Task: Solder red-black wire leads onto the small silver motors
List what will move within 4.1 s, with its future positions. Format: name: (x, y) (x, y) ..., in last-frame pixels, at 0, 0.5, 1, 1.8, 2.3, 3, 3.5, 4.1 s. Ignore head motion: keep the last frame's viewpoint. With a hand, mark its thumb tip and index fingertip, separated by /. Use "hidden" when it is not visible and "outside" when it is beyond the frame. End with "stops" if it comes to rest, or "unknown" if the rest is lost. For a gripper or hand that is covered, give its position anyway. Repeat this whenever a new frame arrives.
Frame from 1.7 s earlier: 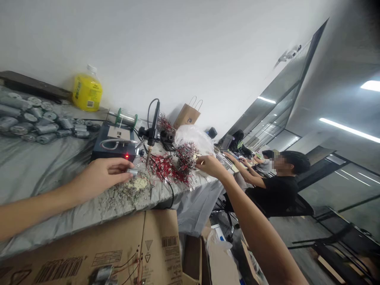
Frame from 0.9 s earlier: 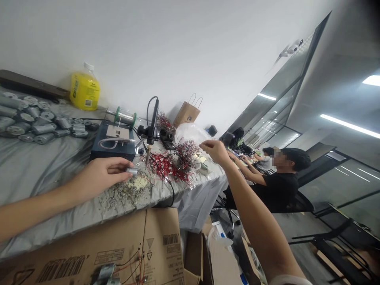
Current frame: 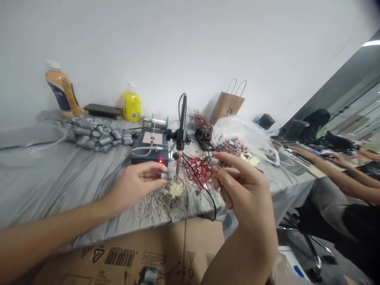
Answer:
red-black wire lead: (209, 173) (201, 181) (197, 177) (194, 176) (193, 177) (195, 176) (194, 178) (192, 179)
left hand: (169, 180)/(167, 172) (171, 186)/(171, 175) (170, 183)/(169, 170) (175, 184)/(171, 171) stops
right hand: (214, 165)/(212, 158) (202, 174)/(202, 179) (205, 175)/(203, 170) (201, 172)/(201, 168) (200, 178)/(194, 174) (203, 176)/(195, 173) (199, 177)/(194, 173) (197, 182)/(191, 179)

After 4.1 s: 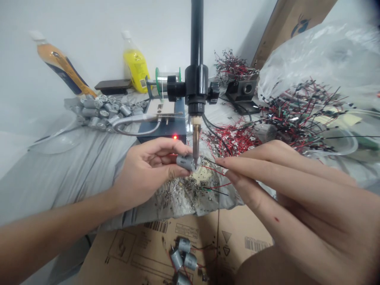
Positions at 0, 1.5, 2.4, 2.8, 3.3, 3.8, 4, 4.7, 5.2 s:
red-black wire lead: (223, 171) (220, 173) (220, 172) (219, 172) (220, 171) (223, 168) (223, 167) (225, 165) (242, 165)
left hand: (196, 173)/(187, 155) (196, 172)/(187, 154) (196, 172)/(188, 154) (192, 173)/(189, 155) (194, 173)/(189, 154) (194, 175)/(188, 158) (193, 175)/(187, 159) (195, 179)/(189, 159) (189, 167)/(183, 151)
right hand: (235, 178)/(221, 173) (234, 172)/(222, 175) (234, 176)/(228, 176) (230, 174)/(228, 176) (234, 174)/(229, 178) (229, 168)/(226, 174) (229, 168)/(228, 171) (230, 162)/(229, 170) (249, 165)/(245, 166)

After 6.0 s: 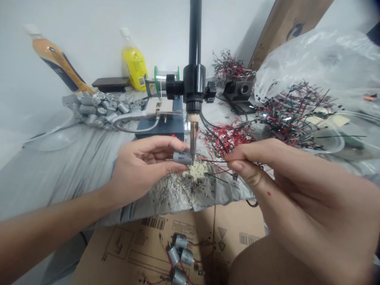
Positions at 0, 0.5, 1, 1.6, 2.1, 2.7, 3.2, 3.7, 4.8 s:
small silver motor: (182, 158) (182, 159) (181, 160) (179, 162) (179, 159) (175, 156) (176, 155) hidden (169, 165)
red-black wire lead: (226, 163) (224, 163) (225, 164) (227, 167) (246, 188) (224, 171) (245, 168) (307, 202) (282, 183)
flexible gray solder feed tube: (125, 118) (125, 118) (125, 118) (125, 118) (125, 118) (125, 118) (125, 118) (125, 118) (152, 153)
left hand: (189, 167)/(184, 150) (186, 168)/(184, 152) (185, 171)/(183, 153) (183, 173)/(181, 156) (177, 167)/(181, 157) (176, 166)/(177, 153) (174, 160)/(178, 154) (162, 186)/(181, 190) (144, 155)/(146, 169)
right hand: (230, 163)/(231, 167) (228, 162)/(229, 166) (232, 162)/(232, 166) (238, 166)/(237, 172) (270, 192)/(275, 204) (233, 168)/(228, 174) (255, 167)/(248, 169) (327, 200)/(310, 196) (295, 177)/(289, 176)

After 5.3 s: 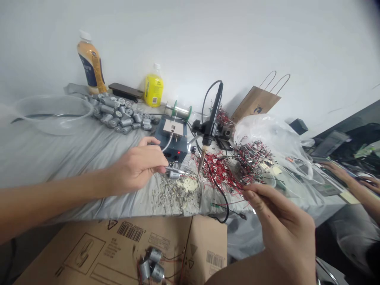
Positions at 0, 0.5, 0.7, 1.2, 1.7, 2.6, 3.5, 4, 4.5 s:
red-black wire lead: (240, 194) (240, 193) (240, 193) (240, 193) (240, 193) (236, 191) (234, 190) (235, 191) (249, 199)
flexible gray solder feed tube: (164, 162) (164, 162) (164, 162) (166, 163) (165, 162) (166, 162) (167, 162) (166, 161) (158, 141)
left hand: (161, 160)/(163, 173) (160, 161)/(164, 172) (160, 161)/(164, 172) (160, 160)/(164, 172) (160, 159)/(164, 172) (164, 159)/(165, 172) (163, 158)/(165, 173) (165, 159)/(165, 172) (159, 133)/(161, 144)
right hand: (246, 192)/(244, 191) (245, 193)/(245, 190) (245, 192)/(244, 190) (245, 192)/(244, 191) (245, 192)/(244, 190) (242, 192)/(241, 191) (241, 190)/(239, 190) (241, 191)/(239, 191) (257, 199)/(253, 199)

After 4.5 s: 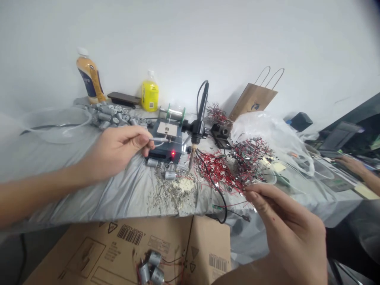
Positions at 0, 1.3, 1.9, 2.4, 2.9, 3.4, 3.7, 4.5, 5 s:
small silver motor: (170, 175) (177, 172) (179, 174) stops
red-black wire lead: (242, 196) (220, 184) (214, 179) (207, 179) (205, 179) stops
left hand: (148, 134)/(152, 145) (175, 173)/(180, 170) (178, 175)/(182, 170) (178, 175)/(182, 170) (176, 175)/(181, 172) (178, 173)/(183, 168) stops
right hand: (250, 195)/(247, 195) (227, 184)/(226, 184) (220, 175)/(219, 174) (214, 181)/(210, 180) (210, 182)/(206, 180) (210, 180)/(206, 180) stops

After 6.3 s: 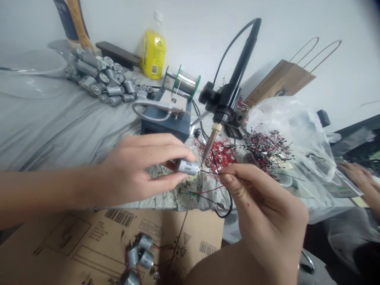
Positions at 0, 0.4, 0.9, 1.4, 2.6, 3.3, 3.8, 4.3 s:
red-black wire lead: (219, 175) (218, 175) (217, 178) (232, 177) (224, 174) stops
left hand: (186, 167)/(195, 165) (184, 167)/(193, 163) (183, 167)/(192, 162) (182, 165)/(189, 158) (187, 164)/(196, 159) stops
right hand: (222, 175)/(221, 179) (223, 175)/(219, 178) (222, 175)/(219, 182) (239, 176)/(236, 181) (229, 173)/(227, 179) stops

